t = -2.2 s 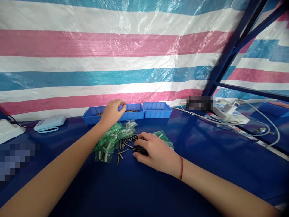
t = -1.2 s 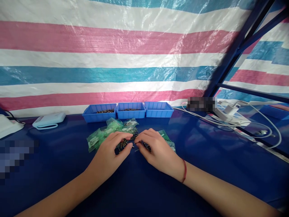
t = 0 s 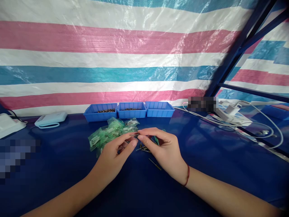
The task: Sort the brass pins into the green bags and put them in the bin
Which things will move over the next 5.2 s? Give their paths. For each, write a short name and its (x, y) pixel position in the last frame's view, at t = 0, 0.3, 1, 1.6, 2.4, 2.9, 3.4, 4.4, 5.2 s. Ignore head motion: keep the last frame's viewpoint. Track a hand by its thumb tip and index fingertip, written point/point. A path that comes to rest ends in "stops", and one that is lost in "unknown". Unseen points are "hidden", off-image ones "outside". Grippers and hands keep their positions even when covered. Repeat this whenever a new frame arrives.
brass pin: (137, 135) (134, 138) (133, 137) (134, 138) (132, 112) (134, 125) (136, 144) (133, 142) (133, 142)
left hand: (135, 141)/(137, 137) (131, 139)/(134, 139) (130, 139)/(132, 140) (130, 139)/(133, 140) (133, 115)/(134, 117) (135, 129)/(138, 127) (135, 144)/(136, 155) (131, 141)/(133, 140) (130, 141)/(134, 141)
right hand: (141, 136)/(139, 134) (136, 142)/(134, 139) (133, 141)/(131, 148) (133, 142)/(132, 148) (141, 137)/(138, 134) (138, 147)/(137, 150) (142, 141)/(136, 143) (134, 146)/(134, 151) (131, 146)/(127, 154)

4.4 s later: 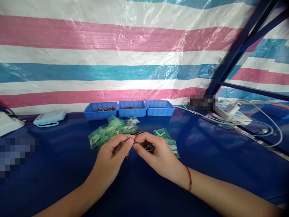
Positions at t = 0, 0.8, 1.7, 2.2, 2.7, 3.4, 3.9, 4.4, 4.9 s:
left hand: (132, 140)/(134, 138) (131, 140)/(135, 140) (133, 136)/(136, 136) (132, 106)/(131, 101) (132, 142)/(137, 139) (135, 140)/(134, 149) (134, 137)/(134, 142) (135, 141)/(136, 141) (136, 142)/(136, 142)
right hand: (135, 144)/(136, 149) (132, 145)/(129, 153) (140, 137)/(138, 130) (135, 152)/(131, 147) (133, 153)/(132, 151) (137, 143)/(137, 140) (139, 135)/(137, 135) (140, 134)/(135, 134) (140, 132)/(138, 135)

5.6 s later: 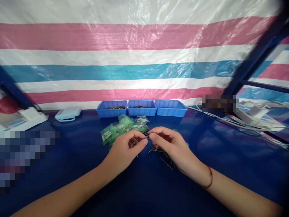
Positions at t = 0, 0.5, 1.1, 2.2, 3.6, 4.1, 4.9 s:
brass pin: (149, 135) (145, 117) (146, 129) (140, 131) (143, 135) (143, 136) (143, 109)
left hand: (147, 140)/(146, 141) (135, 137)/(138, 130) (130, 138)/(133, 140) (135, 134)/(139, 134) (140, 141)/(142, 135) (139, 138)/(142, 137) (133, 135)/(134, 126)
right hand: (150, 135)/(149, 136) (149, 119)/(149, 119) (148, 127)/(146, 128) (143, 132)/(143, 131) (145, 136)/(145, 136) (143, 140)/(143, 137) (147, 111)/(142, 109)

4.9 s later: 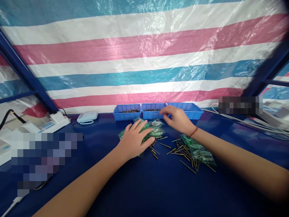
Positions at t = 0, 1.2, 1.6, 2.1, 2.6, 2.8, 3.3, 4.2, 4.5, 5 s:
brass pin: (159, 113) (156, 119) (165, 143) (166, 140) (167, 134) (171, 124) (168, 107) (170, 129) (168, 129) (168, 133)
left hand: (153, 138)/(153, 129) (153, 136)/(152, 126) (164, 137)/(166, 135) (164, 137)/(165, 137) (162, 136)/(163, 138) (159, 138)/(162, 135) (153, 141)/(157, 139) (162, 141)/(168, 139) (163, 140)/(169, 136) (163, 137)/(166, 138)
right hand: (164, 114)/(158, 112) (160, 121)/(160, 123) (164, 143)/(165, 147) (165, 144)/(162, 146) (170, 134)/(169, 135) (173, 122)/(171, 123) (169, 117)/(165, 118) (173, 127)/(169, 126) (173, 128)/(169, 126) (172, 135)/(168, 129)

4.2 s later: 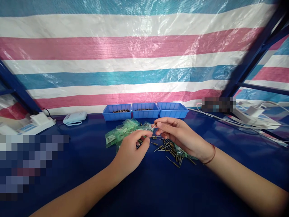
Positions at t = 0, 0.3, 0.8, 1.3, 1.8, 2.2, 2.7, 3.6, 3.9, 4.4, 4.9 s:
small green bag with label: (146, 127) (146, 127) (146, 127) (146, 127) (146, 129) (148, 130) (151, 134) (153, 126) (155, 125) (157, 125) (158, 125)
left hand: (147, 138)/(153, 136) (148, 138)/(153, 133) (149, 134)/(152, 135) (142, 138)/(145, 131) (139, 137)/(138, 126) (138, 134)/(139, 126) (137, 133)/(140, 125) (138, 134)/(137, 128) (137, 134)/(139, 128) (138, 135)/(139, 128) (146, 131)/(146, 127)
right hand: (157, 124)/(154, 124) (157, 126)/(153, 124) (154, 132)/(151, 126) (148, 102)/(145, 99) (144, 134)/(143, 127) (146, 134)/(145, 127) (149, 142)/(144, 130) (157, 130)/(152, 123) (154, 128)/(152, 123) (146, 133)/(146, 134) (150, 128)/(149, 132)

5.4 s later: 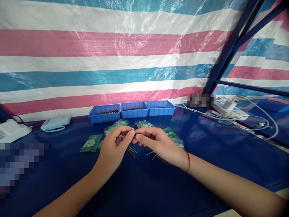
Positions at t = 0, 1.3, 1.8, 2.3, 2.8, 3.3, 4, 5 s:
brass pin: (135, 133) (139, 98) hidden hidden hidden hidden hidden hidden
left hand: (133, 131)/(133, 132) (131, 133)/(132, 127) (129, 132)/(131, 126) (131, 134)/(134, 130) (133, 135)/(136, 133) (135, 133)/(134, 130) (134, 133)/(134, 133) (131, 132)/(133, 132)
right hand: (135, 136)/(130, 137) (142, 101)/(139, 99) (135, 152)/(134, 147) (139, 144)/(139, 145) (141, 142)/(139, 143) (141, 134)/(137, 134) (138, 136)/(136, 142) (139, 131)/(136, 130)

